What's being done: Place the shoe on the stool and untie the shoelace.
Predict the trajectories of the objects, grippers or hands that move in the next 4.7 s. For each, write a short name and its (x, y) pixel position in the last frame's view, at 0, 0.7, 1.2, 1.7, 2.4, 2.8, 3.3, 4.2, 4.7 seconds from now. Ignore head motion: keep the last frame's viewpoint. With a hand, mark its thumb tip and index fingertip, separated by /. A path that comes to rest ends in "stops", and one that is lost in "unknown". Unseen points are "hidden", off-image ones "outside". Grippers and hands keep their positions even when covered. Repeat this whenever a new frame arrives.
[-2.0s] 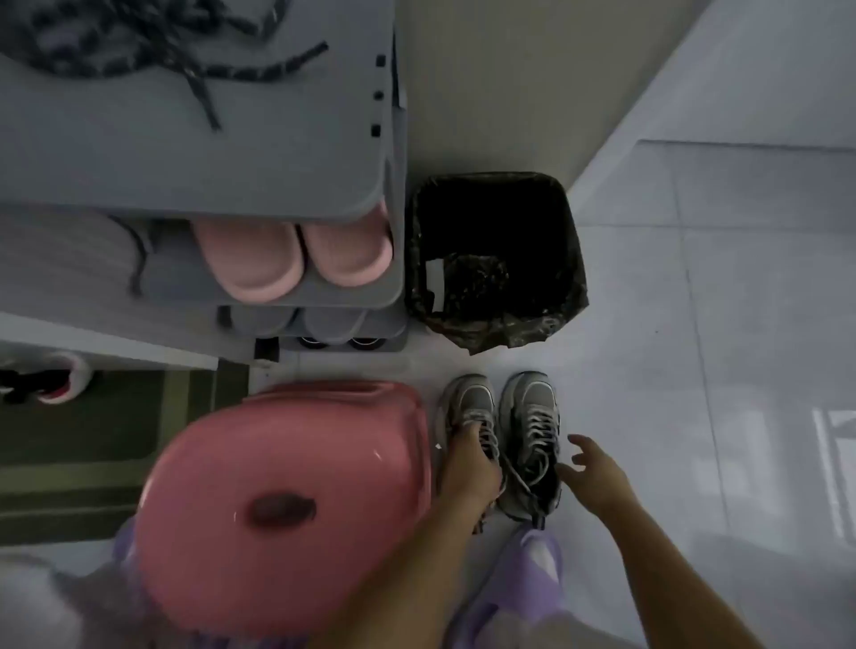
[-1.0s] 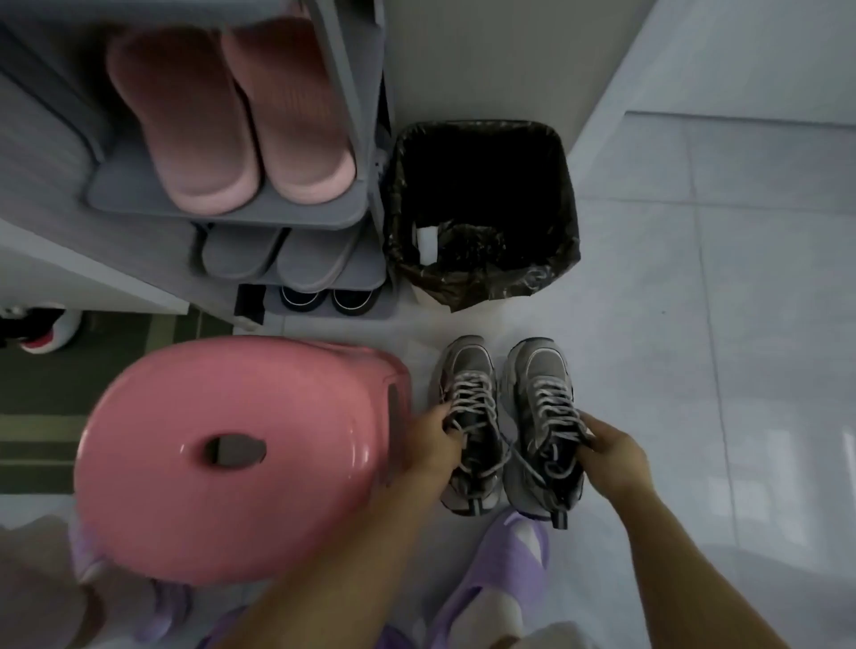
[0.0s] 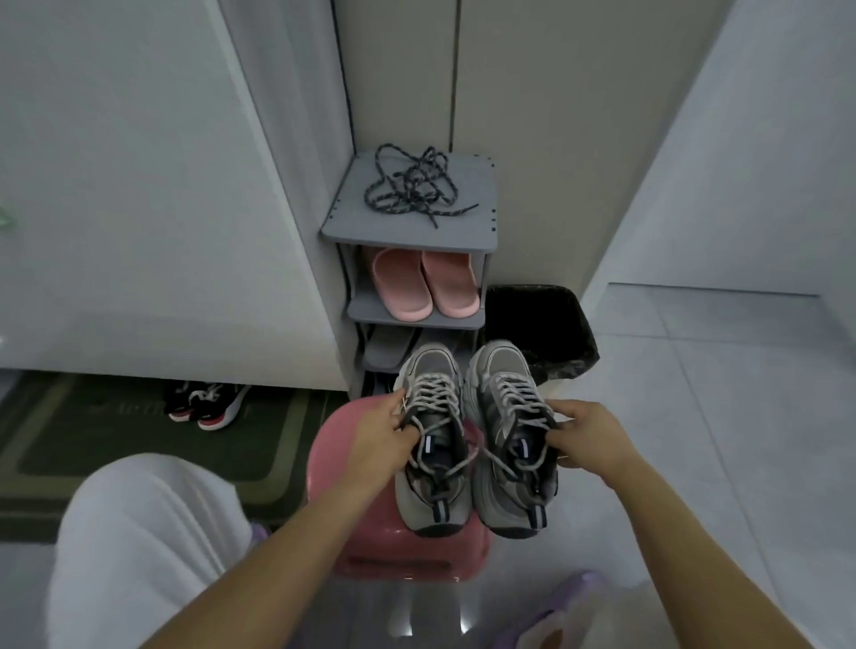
gray sneaker (left foot): (432, 438) (359, 455) stops
gray sneaker (right foot): (511, 438) (440, 452) stops
light gray shoelace: (519, 405) (442, 415) (441, 416) (436, 422) (439, 420) (441, 420) (441, 419) (441, 409) (442, 407)
left hand: (419, 424)/(416, 388) (334, 440)/(331, 414) (343, 441)/(342, 408) (409, 414)/(412, 401) (409, 403)/(407, 408) (412, 400)/(404, 411) (412, 409)/(414, 424) (407, 415)/(410, 428) (401, 415)/(414, 426)
right hand: (551, 439)/(531, 409) (466, 440)/(452, 416) (461, 444)/(456, 416) (457, 427)/(458, 431) (473, 406)/(470, 419) (481, 412)/(476, 422) (460, 413)/(466, 429) (460, 419)/(465, 434) (487, 414)/(482, 419)

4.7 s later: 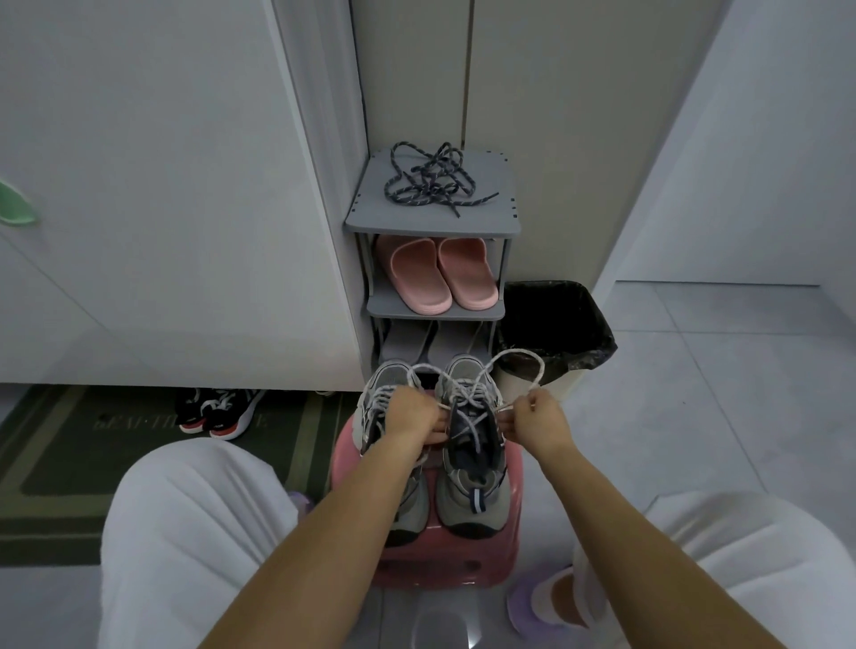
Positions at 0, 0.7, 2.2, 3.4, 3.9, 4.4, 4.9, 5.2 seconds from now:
left hand: (432, 404)/(445, 414) (447, 398)/(445, 421) (413, 396)/(392, 381) (480, 426)/(448, 400) (477, 430)/(447, 396) (474, 433)/(445, 400) stops
right hand: (519, 399)/(514, 404) (491, 402)/(501, 423) (504, 406)/(521, 434) (498, 396)/(502, 407) (485, 405)/(495, 419) (491, 393)/(496, 408) (519, 393)/(508, 401) (512, 397)/(504, 402)

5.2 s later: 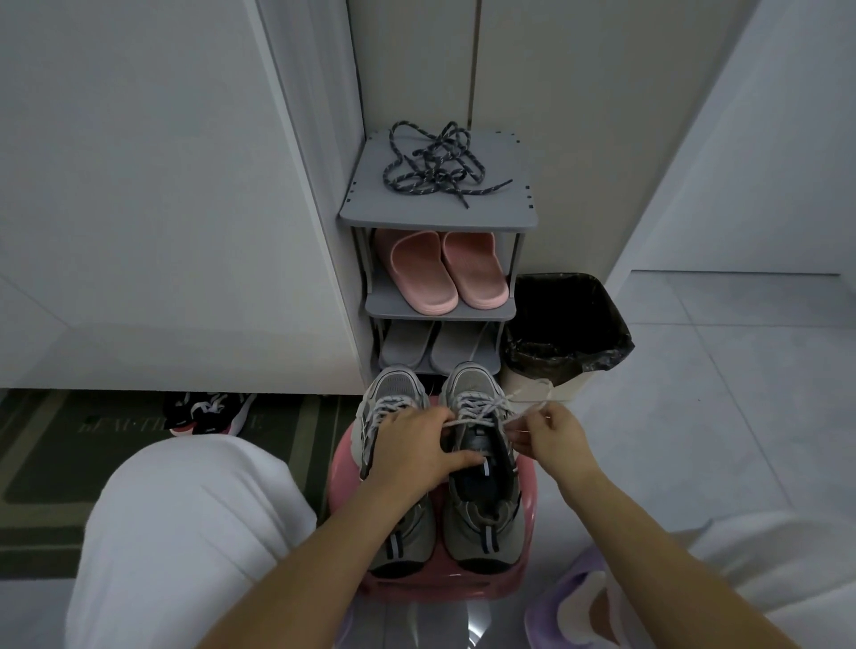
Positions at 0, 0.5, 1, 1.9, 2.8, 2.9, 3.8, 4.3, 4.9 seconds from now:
light gray shoelace: (488, 407) (491, 412) (489, 410) (490, 410) (478, 409) (478, 410) (474, 405) (470, 399) (465, 393)
left hand: (489, 451)/(454, 419) (489, 451)/(450, 426) (487, 451)/(454, 419) (486, 450)/(453, 424) (456, 399)/(449, 406) (463, 408)/(451, 413) (456, 412)/(444, 421) (454, 413)/(449, 417) (429, 385)/(436, 399)
right hand: (527, 410)/(518, 416) (543, 399)/(530, 406) (516, 407)/(512, 419) (546, 411)/(528, 421) (489, 454)/(497, 428) stops

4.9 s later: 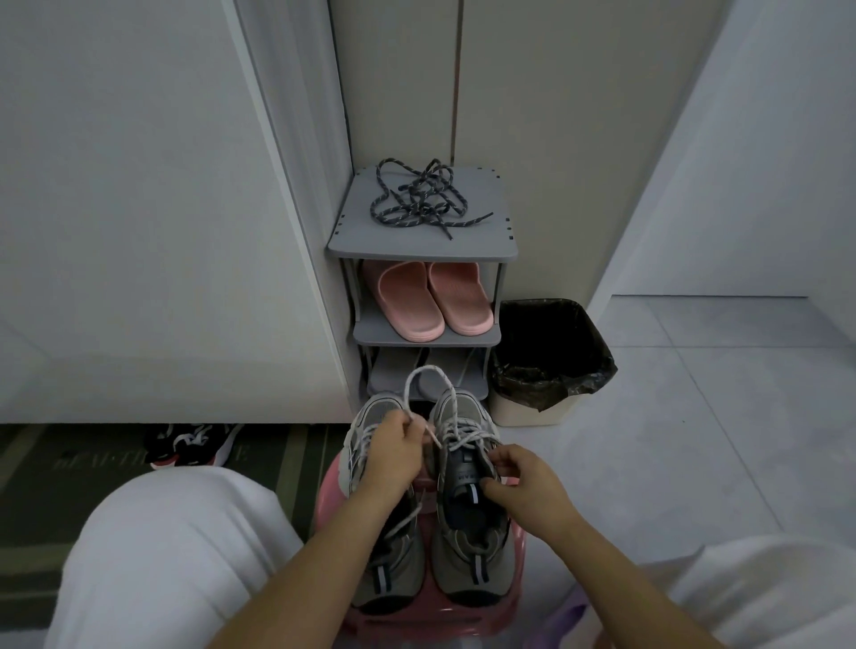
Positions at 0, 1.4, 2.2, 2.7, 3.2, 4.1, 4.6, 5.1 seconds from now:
light gray shoelace: (452, 419) (448, 424) (455, 428) (464, 430) stops
left hand: (417, 412)/(423, 425) (414, 415)/(421, 427) (427, 423)/(426, 435) (447, 431)/(451, 421) (461, 434)/(433, 457) (465, 470)/(452, 424) stops
right hand: (482, 480)/(485, 455) (481, 480)/(484, 457) (477, 480)/(482, 458) (484, 435)/(489, 450) (479, 439)/(486, 450) (481, 427)/(487, 436) (480, 425)/(487, 435) (479, 431)/(489, 443)

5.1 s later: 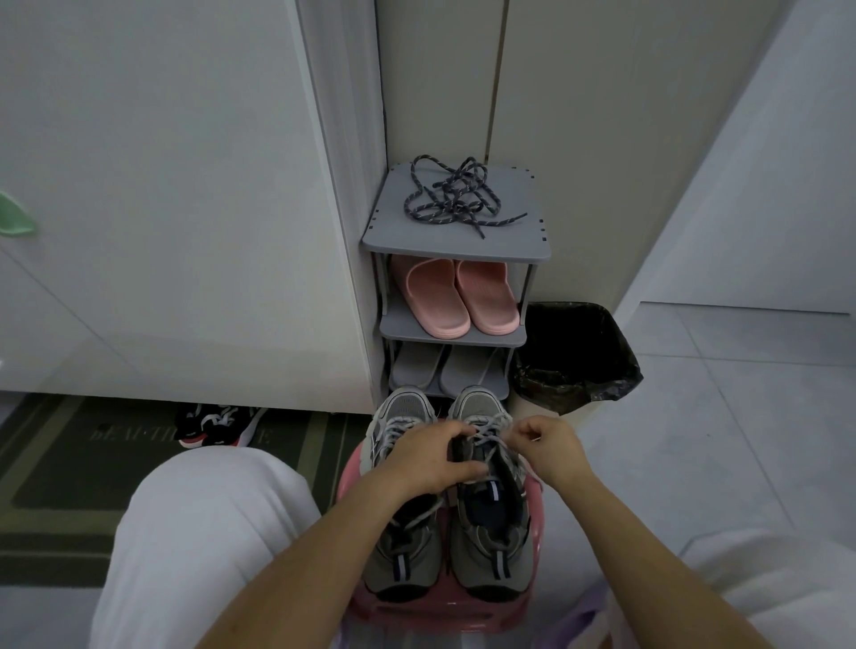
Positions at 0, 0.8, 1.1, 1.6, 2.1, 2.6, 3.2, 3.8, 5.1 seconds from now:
light gray shoelace: (490, 432) (499, 428) (497, 428) (500, 425) (501, 427) (499, 428) (498, 428) (509, 421) (494, 430)
left hand: (488, 466)/(475, 424) (489, 468)/(480, 425) (489, 464)/(477, 422) (491, 466)/(479, 425) (489, 465)/(479, 424) (490, 465)/(480, 425) (488, 467)/(478, 428) (486, 464)/(477, 424) (472, 428)/(467, 432)
right hand: (502, 431)/(512, 444) (521, 409)/(522, 425) (510, 420)/(521, 444) (513, 423)/(532, 446) (510, 427)/(529, 452) (505, 427)/(507, 442) (505, 427)/(512, 448) (576, 380)/(569, 383) (501, 494)/(510, 460)

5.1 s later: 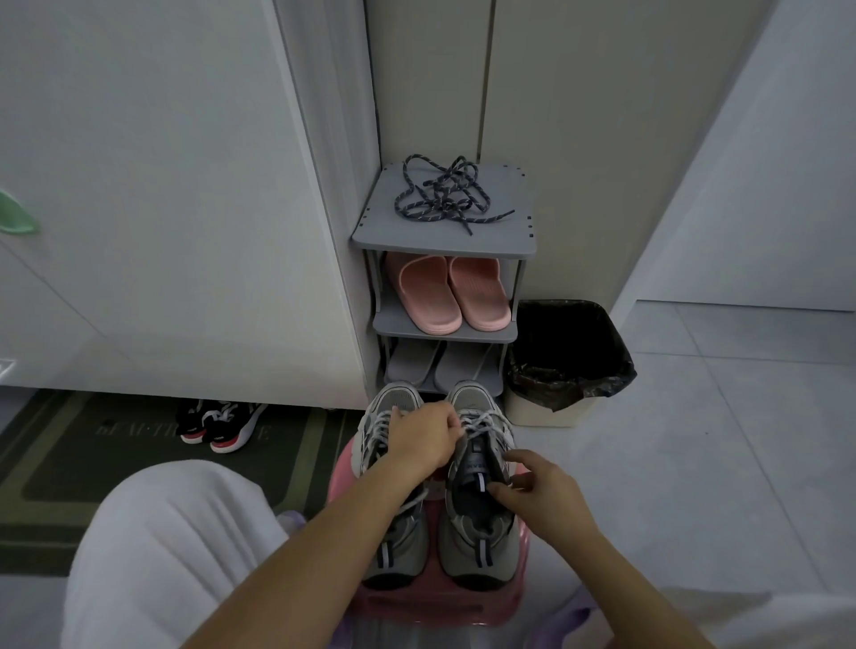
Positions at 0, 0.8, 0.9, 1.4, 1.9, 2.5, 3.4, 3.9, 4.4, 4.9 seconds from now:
light gray shoelace: (481, 423) (477, 419) (476, 420) (471, 416) (476, 419) (477, 420) (453, 408) (461, 411) (462, 412) (467, 414)
left hand: (460, 421)/(455, 425) (452, 397)/(439, 411) (458, 394)/(448, 411) (437, 367)/(427, 380) (448, 420)/(459, 418) (447, 424)/(453, 426) (379, 378)/(388, 376) (430, 415)/(444, 415) (443, 428)/(450, 423) (438, 420)/(439, 433)
right hand: (486, 485)/(497, 453) (490, 481)/(500, 442) (488, 482)/(498, 444) (488, 481)/(498, 443) (488, 482)/(498, 442) (488, 483)/(497, 442) (489, 482)/(496, 443) (491, 481)/(498, 442) (491, 483)/(497, 443) (484, 462)/(489, 458)

